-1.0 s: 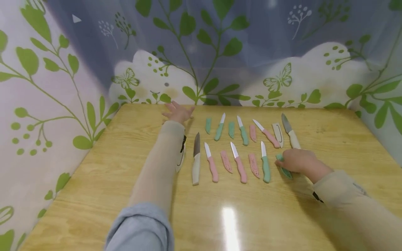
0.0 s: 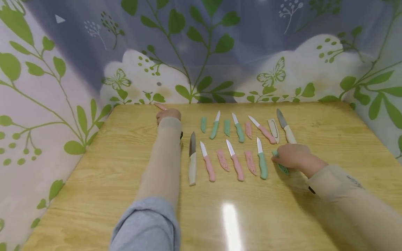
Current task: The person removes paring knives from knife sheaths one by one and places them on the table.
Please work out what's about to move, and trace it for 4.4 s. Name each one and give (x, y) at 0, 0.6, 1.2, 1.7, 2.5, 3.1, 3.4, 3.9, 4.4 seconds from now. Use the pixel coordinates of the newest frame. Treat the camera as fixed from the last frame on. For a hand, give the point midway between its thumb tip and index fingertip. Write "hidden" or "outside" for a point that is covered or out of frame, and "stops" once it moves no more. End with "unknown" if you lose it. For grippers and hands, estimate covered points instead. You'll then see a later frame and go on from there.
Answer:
pink paring knife with white blade: (165, 109) (168, 107) (170, 104) (221, 130) (248, 149) (251, 153) stops
pink knife sheath: (158, 106) (159, 109) (179, 93) (236, 125) (259, 148) (261, 153) stops
left hand: (167, 111) (162, 112) (173, 110) (217, 134) (243, 150) (247, 153) stops
right hand: (275, 161) (274, 160) (260, 136) (256, 136) (250, 150) (254, 154) stops

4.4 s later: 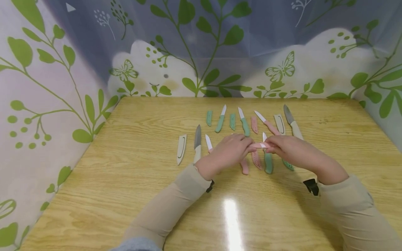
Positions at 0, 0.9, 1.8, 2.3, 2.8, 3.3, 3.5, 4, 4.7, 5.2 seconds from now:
pink knife sheath: (269, 146) (271, 145) (273, 144) (274, 144) (275, 144) (276, 143) (276, 144) (277, 143) (278, 142) (281, 141)
right hand: (263, 149) (264, 149) (265, 148) (267, 148) (268, 147) (269, 147) (270, 147) (271, 147) (272, 147) (274, 144)

